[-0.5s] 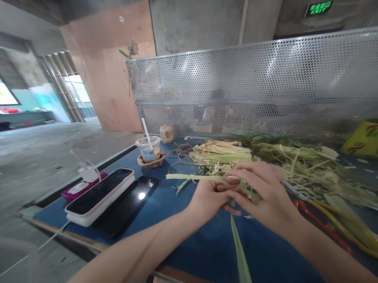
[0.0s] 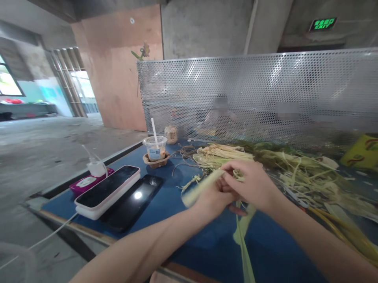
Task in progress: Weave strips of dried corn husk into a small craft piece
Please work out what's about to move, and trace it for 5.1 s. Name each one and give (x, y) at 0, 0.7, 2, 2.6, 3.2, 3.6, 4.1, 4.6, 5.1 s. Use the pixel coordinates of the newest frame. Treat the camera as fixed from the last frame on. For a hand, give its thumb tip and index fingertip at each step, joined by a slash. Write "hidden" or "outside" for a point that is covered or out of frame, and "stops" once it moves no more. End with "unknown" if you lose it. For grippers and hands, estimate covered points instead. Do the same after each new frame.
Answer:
woven corn husk piece: (227, 181) (234, 178) (237, 187) (239, 189) (241, 181) (243, 183) (245, 182) (245, 183) (243, 189)
left hand: (252, 194)/(249, 193) (233, 180)/(236, 177) (236, 181)/(240, 176) (238, 181)/(240, 176) (240, 182)/(240, 176) (241, 185)/(242, 178) (244, 184)/(245, 181) (241, 182)/(242, 180) (250, 198)/(248, 189)
right hand: (225, 172)/(221, 177) (238, 181)/(237, 172) (243, 206)/(231, 207) (249, 208)/(247, 206) (248, 180)/(248, 196) (248, 184)/(249, 192) (253, 179)/(255, 180) (252, 178)/(255, 189) (253, 192)/(252, 194)

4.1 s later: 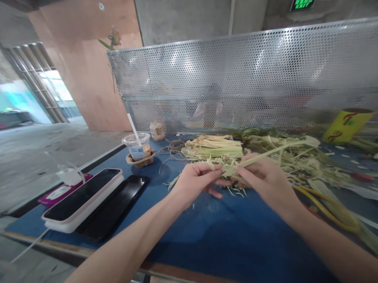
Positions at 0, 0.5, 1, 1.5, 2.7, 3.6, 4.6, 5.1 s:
woven corn husk piece: (227, 171) (228, 172) (226, 179) (225, 172) (225, 178) (215, 177) (233, 177) (233, 177)
left hand: (226, 174)/(228, 171) (224, 172)/(225, 170) (232, 187)/(232, 178) (216, 168)/(223, 163) (226, 172)/(233, 184) (217, 165)/(221, 167) (232, 180)/(231, 184) (230, 179)/(224, 181)
right hand: (235, 168)/(238, 168) (234, 166)/(238, 177) (234, 181)/(234, 183) (238, 186)/(234, 184) (233, 159)/(225, 161) (220, 204)/(213, 202) (234, 167)/(236, 167) (234, 170)/(239, 177)

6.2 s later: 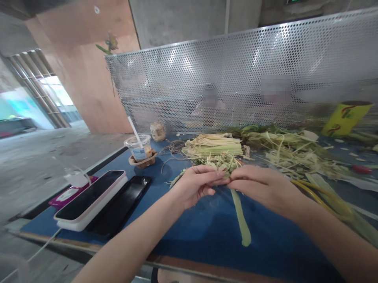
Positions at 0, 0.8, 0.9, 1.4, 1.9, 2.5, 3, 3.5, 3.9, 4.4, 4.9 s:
woven corn husk piece: (229, 179) (231, 179) (229, 179) (231, 178) (227, 181) (234, 189) (238, 192) (234, 187) (235, 181) (233, 187) (236, 187)
left hand: (223, 175)/(220, 174) (234, 188)/(235, 189) (234, 188)/(236, 188) (234, 187)/(234, 185) (228, 177)/(223, 186) (237, 191)/(233, 193) (237, 191)/(237, 199) (232, 183)/(232, 195) (230, 182)/(236, 180) (235, 186)/(240, 179) (234, 190)/(240, 187)
right hand: (234, 183)/(229, 185) (233, 175)/(233, 175) (232, 177)/(231, 175) (233, 178)/(242, 180) (235, 190)/(249, 194) (232, 184)/(231, 186) (229, 173)/(236, 184) (233, 161)/(255, 174) (236, 158)/(237, 175) (230, 147)/(222, 135) (243, 178)/(223, 170)

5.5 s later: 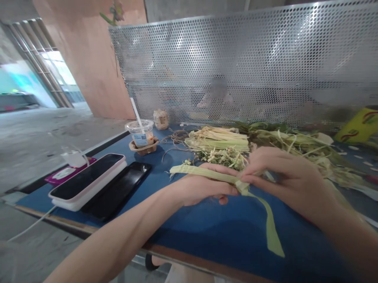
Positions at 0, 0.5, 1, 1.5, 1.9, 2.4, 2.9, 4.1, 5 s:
woven corn husk piece: (242, 186) (243, 181) (244, 181) (244, 179) (243, 182) (244, 182) (247, 181) (244, 178) (241, 172)
left hand: (242, 194)/(253, 182) (244, 192)/(247, 184) (246, 194)/(248, 185) (243, 188)/(249, 182) (242, 193)/(248, 185) (243, 193)/(247, 186) (244, 189)/(250, 180) (240, 177)/(239, 186) (244, 182)/(249, 177)
right hand: (245, 178)/(249, 182) (248, 172)/(251, 177) (246, 168)/(249, 176) (253, 172)/(256, 179) (251, 180)/(254, 187) (251, 180)/(253, 186) (252, 172)/(257, 180) (252, 180)/(251, 183) (246, 176)/(247, 182)

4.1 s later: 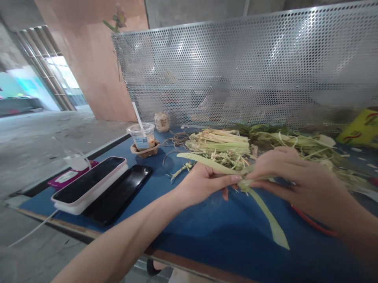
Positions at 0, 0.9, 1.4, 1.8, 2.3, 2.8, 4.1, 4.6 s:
woven corn husk piece: (245, 182) (242, 176) (241, 174) (242, 174) stops
left hand: (241, 180)/(240, 190) (245, 186)/(250, 181) (248, 196)/(253, 179) (246, 194)/(250, 184) (244, 193)/(248, 185) (245, 184)/(245, 176) (240, 180)/(239, 178) (235, 179)/(216, 160)
right hand: (253, 184)/(252, 187) (247, 180)/(248, 186) (254, 177)/(248, 181) (253, 173)/(248, 178) (254, 172)/(251, 177) (258, 175)/(253, 178) (233, 183)/(237, 179) (234, 178)/(232, 177)

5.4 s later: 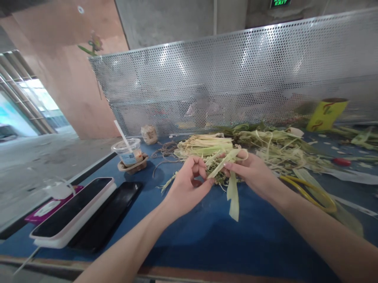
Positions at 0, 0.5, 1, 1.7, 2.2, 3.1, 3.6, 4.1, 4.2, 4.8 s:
woven corn husk piece: (230, 162) (237, 155) (218, 174) (217, 167) (206, 165) (203, 162) (200, 164) (204, 168) (205, 170) (202, 172)
left hand: (214, 179)/(205, 173) (201, 198)/(200, 181) (208, 182)/(215, 177) (206, 175)/(206, 171) (197, 161)/(208, 161) (196, 161)/(202, 167) (198, 158)/(200, 172) (202, 165)/(203, 151) (203, 166)/(199, 147) (195, 159)/(186, 148)
right hand: (223, 162)/(222, 159) (234, 151)/(229, 149) (219, 183)/(215, 182) (213, 170)/(214, 171) (204, 167)/(200, 164) (208, 157)/(202, 161) (204, 166)/(202, 165) (203, 169)/(203, 162) (201, 172)/(201, 167) (203, 176)/(203, 177)

